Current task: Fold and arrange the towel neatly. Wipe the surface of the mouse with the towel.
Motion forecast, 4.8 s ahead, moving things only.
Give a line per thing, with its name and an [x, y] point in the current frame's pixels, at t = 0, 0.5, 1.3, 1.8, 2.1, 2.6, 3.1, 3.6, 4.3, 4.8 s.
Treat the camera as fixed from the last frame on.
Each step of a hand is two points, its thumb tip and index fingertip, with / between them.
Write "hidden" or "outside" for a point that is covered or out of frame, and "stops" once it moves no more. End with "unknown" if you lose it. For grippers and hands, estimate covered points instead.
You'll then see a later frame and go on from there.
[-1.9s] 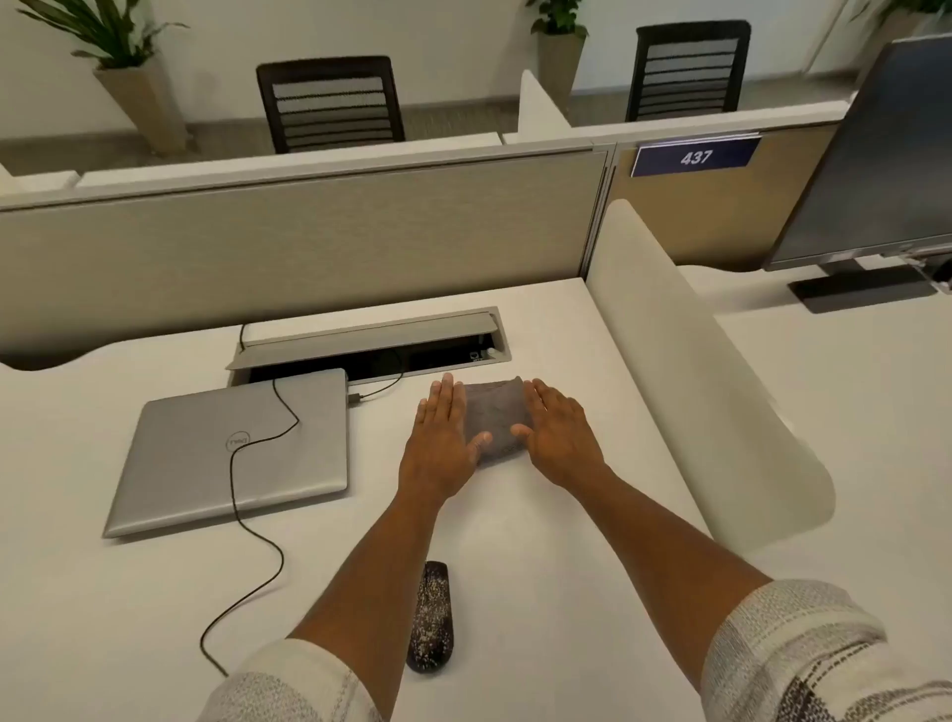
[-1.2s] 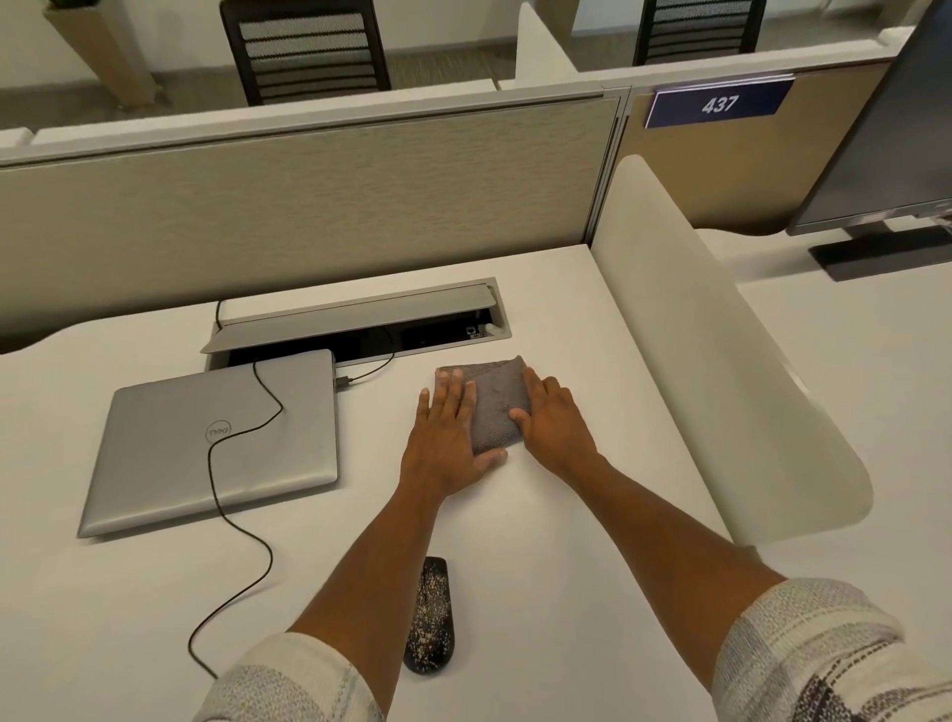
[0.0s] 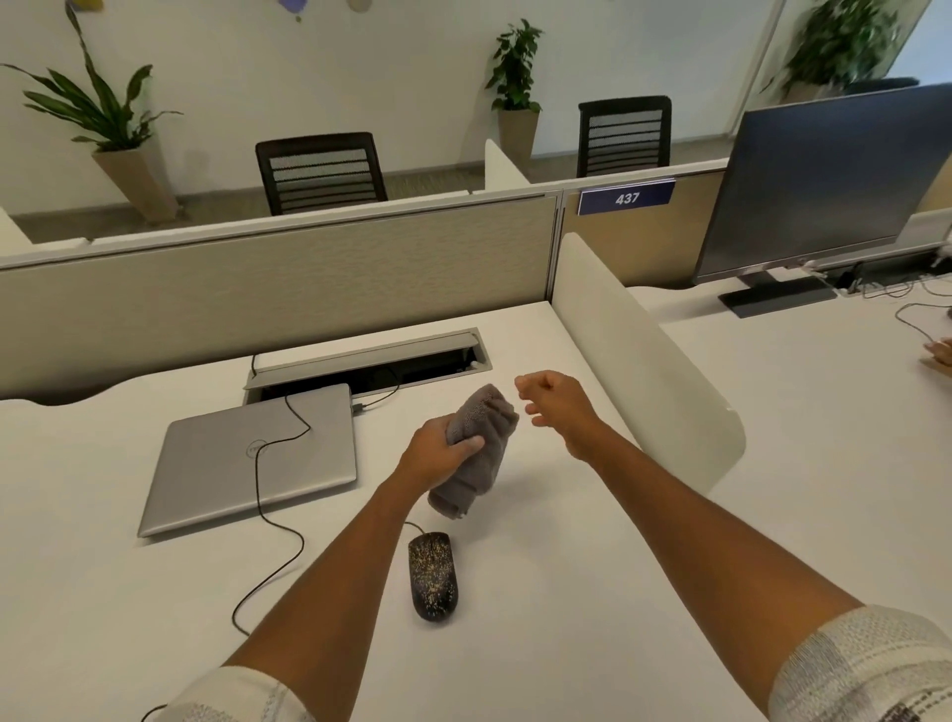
gray cloth towel: [476, 450] [482, 515] [496, 515] [487, 489] [476, 496] [481, 510] [474, 513] [474, 510] [485, 530] [486, 537]
left hand: [482, 440]/[477, 435] [482, 497]/[472, 488] [488, 486]/[494, 462] [446, 512]/[425, 476] [438, 597]/[396, 565] [464, 610]/[401, 583] [456, 607]/[407, 585] stops
right hand: [514, 384]/[519, 385] [490, 461]/[495, 452] [492, 522]/[493, 451] [498, 497]/[490, 448] [507, 519]/[478, 476] [463, 546]/[451, 505] [467, 540]/[434, 532] [458, 533]/[436, 526] [463, 561]/[438, 541] [459, 571]/[436, 557]

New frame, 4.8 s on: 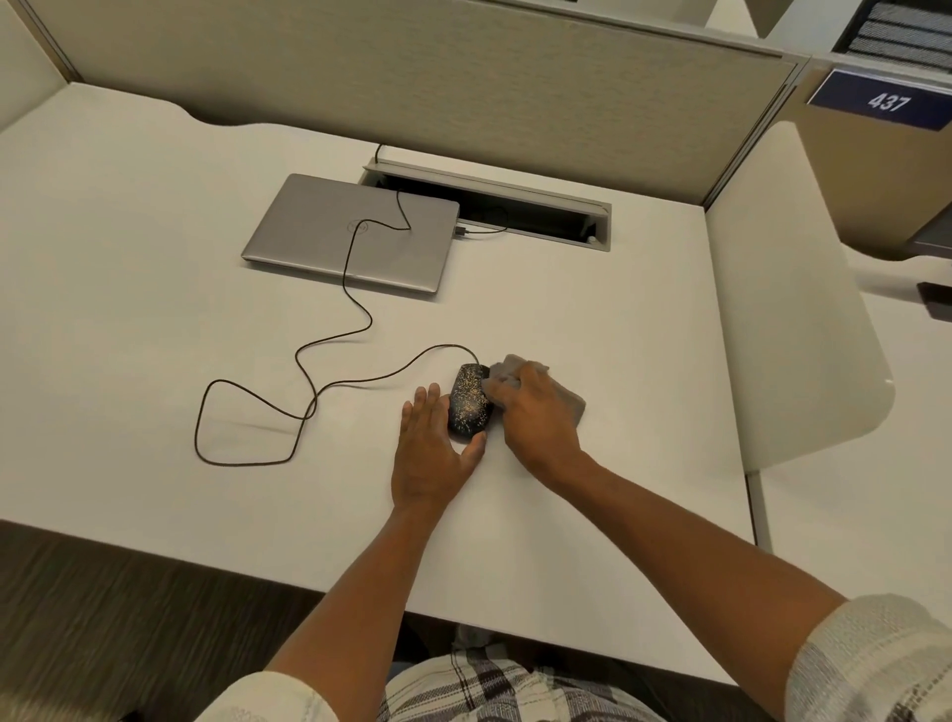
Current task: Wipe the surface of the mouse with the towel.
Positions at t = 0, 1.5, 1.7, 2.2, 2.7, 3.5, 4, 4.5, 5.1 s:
gray cloth towel: [538, 390] [524, 408] [540, 384] [542, 384] [499, 351] [497, 341] [497, 335] [501, 338] [499, 353]
right hand: [500, 406]/[484, 386] [501, 439]/[489, 425] [519, 406]/[505, 389] [520, 398]/[505, 389] [494, 357]/[481, 363] [466, 359]/[461, 364] [468, 351]/[463, 352] [479, 352]/[470, 355] [480, 370]/[469, 372]

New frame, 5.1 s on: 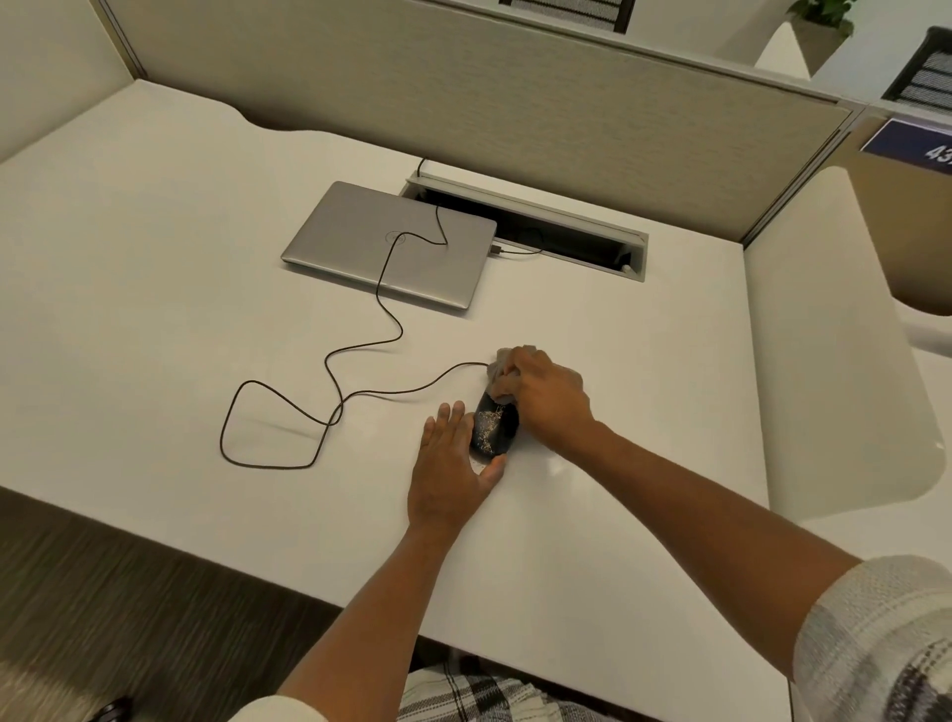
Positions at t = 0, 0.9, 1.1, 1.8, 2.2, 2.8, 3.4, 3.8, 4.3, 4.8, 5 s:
gray cloth towel: [528, 377] [531, 390] [550, 403] [528, 409] [544, 389] [546, 384] [526, 379] [522, 379] [517, 373] [522, 377] [500, 382]
right hand: [508, 392]/[496, 393] [533, 403]/[518, 397] [513, 413]/[504, 395] [525, 419]/[512, 390] [540, 394]/[528, 381] [532, 396]/[524, 390] [517, 391]/[497, 386] [511, 388]/[500, 390] [506, 382]/[498, 382] [524, 403]/[509, 397] [494, 405]/[479, 398]

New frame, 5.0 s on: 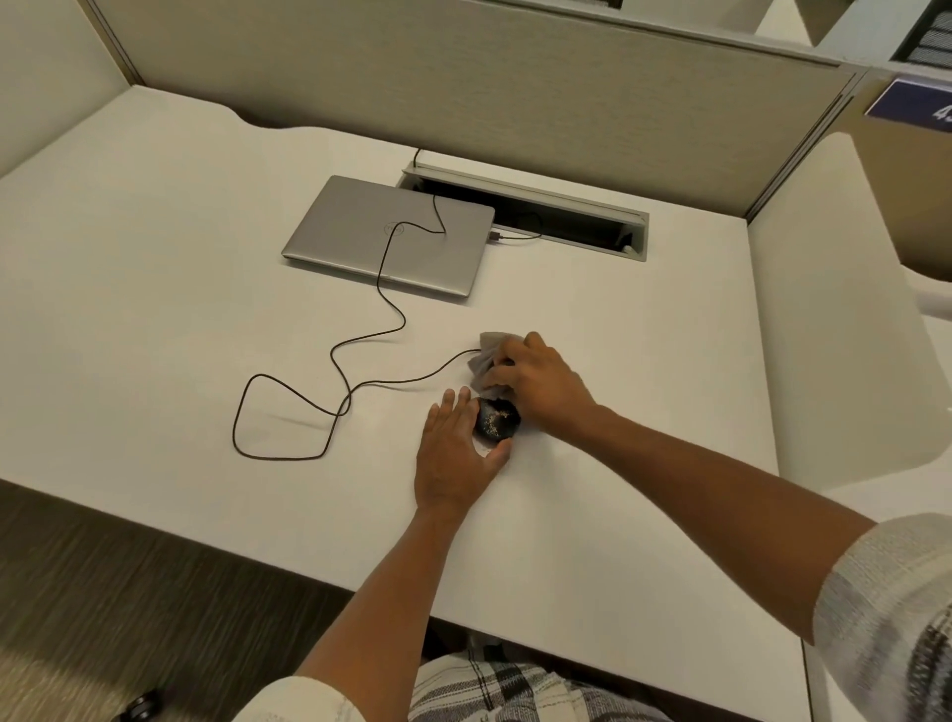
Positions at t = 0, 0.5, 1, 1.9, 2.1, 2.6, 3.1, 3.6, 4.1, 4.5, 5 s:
gray cloth towel: [503, 366] [532, 354] [530, 377] [528, 385] [523, 394] [515, 383] [533, 382] [505, 392] [538, 379] [554, 396] [530, 400]
left hand: [507, 439]/[472, 397] [508, 440]/[474, 398] [508, 439]/[474, 398] [506, 439]/[471, 397] [506, 439]/[472, 398] [508, 438]/[475, 395] [509, 438]/[472, 398] [504, 437]/[478, 394] [509, 439]/[470, 397] [509, 436]/[473, 397] [478, 419]/[472, 396]
right hand: [497, 389]/[482, 382] [528, 384]/[517, 377] [538, 414]/[525, 411] [529, 425]/[506, 415] [532, 441]/[511, 438] [496, 431]/[487, 418] [531, 423]/[513, 413] [503, 438]/[490, 433] [527, 422]/[514, 416] [557, 437]/[537, 428] [512, 444]/[500, 435]

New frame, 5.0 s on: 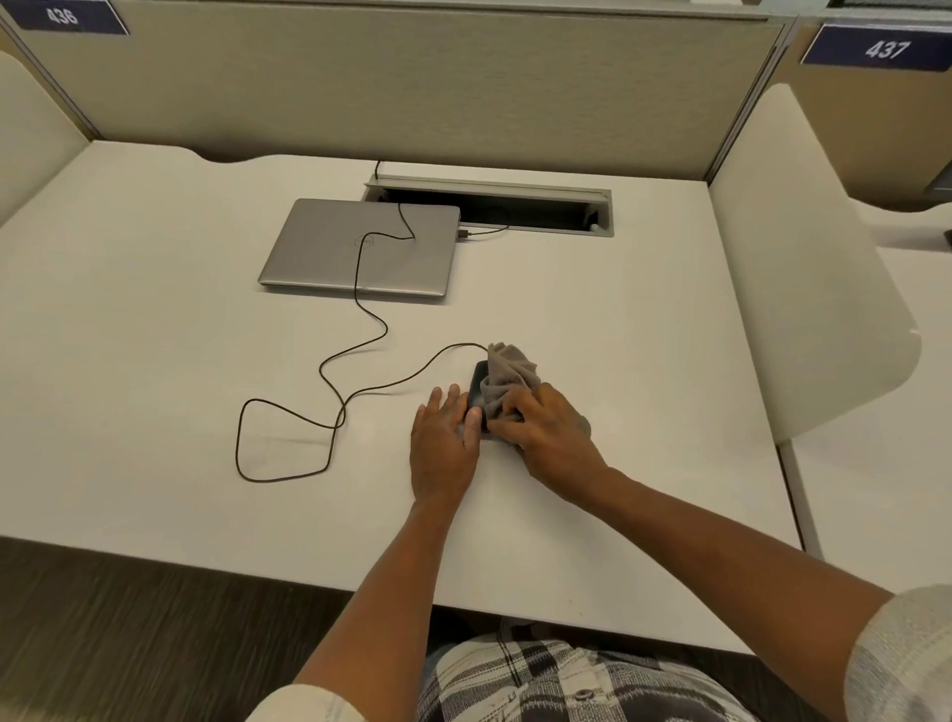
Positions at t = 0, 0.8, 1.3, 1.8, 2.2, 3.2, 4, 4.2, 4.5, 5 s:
gray cloth towel: [515, 384] [509, 386] [528, 340] [505, 355] [496, 371] [493, 340] [526, 348] [526, 355] [515, 340] [526, 371]
left hand: [468, 410]/[461, 390] [468, 412]/[461, 391] [483, 410]/[463, 390] [498, 420]/[464, 391] stops
right hand: [504, 430]/[491, 423] [507, 426]/[485, 424] [532, 364]/[516, 338] [505, 375]/[489, 343] [514, 381]/[481, 369] [517, 381]/[486, 352] [532, 382]/[524, 317] [523, 361]/[529, 330] [512, 350]/[509, 325] [508, 372]/[507, 344]

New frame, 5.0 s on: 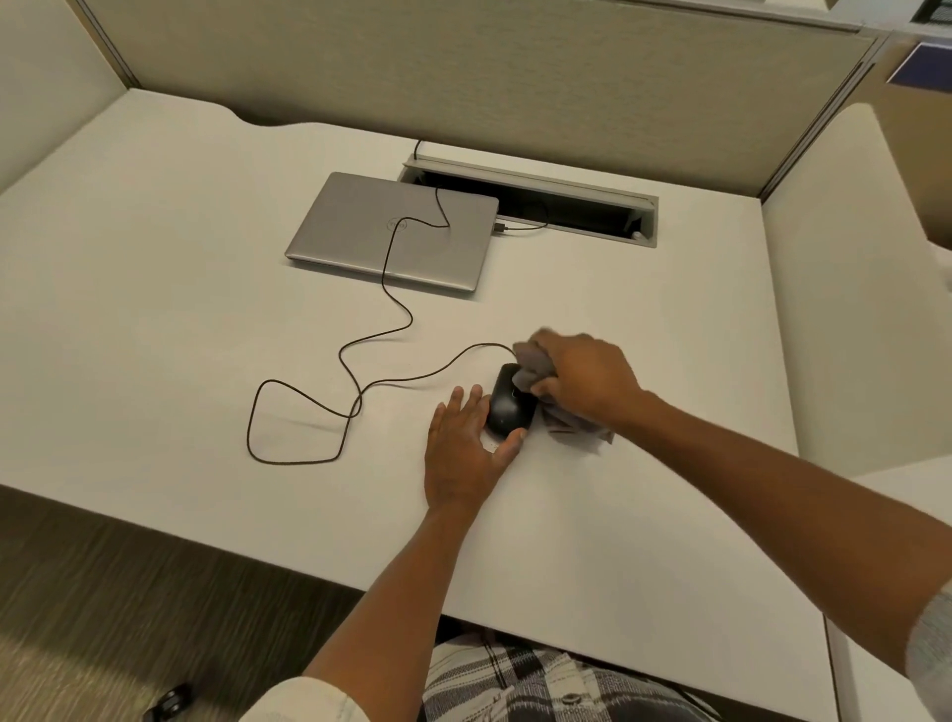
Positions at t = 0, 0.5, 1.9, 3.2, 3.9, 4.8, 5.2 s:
gray cloth towel: [553, 384] [520, 385] [554, 342] [552, 358] [581, 366] [566, 363] [557, 365]
right hand: [535, 383]/[537, 353] [528, 422]/[499, 397] [569, 351]/[553, 334] [539, 394]/[514, 378] [574, 399]/[548, 397] [533, 376]/[520, 375] [526, 384]/[507, 378]

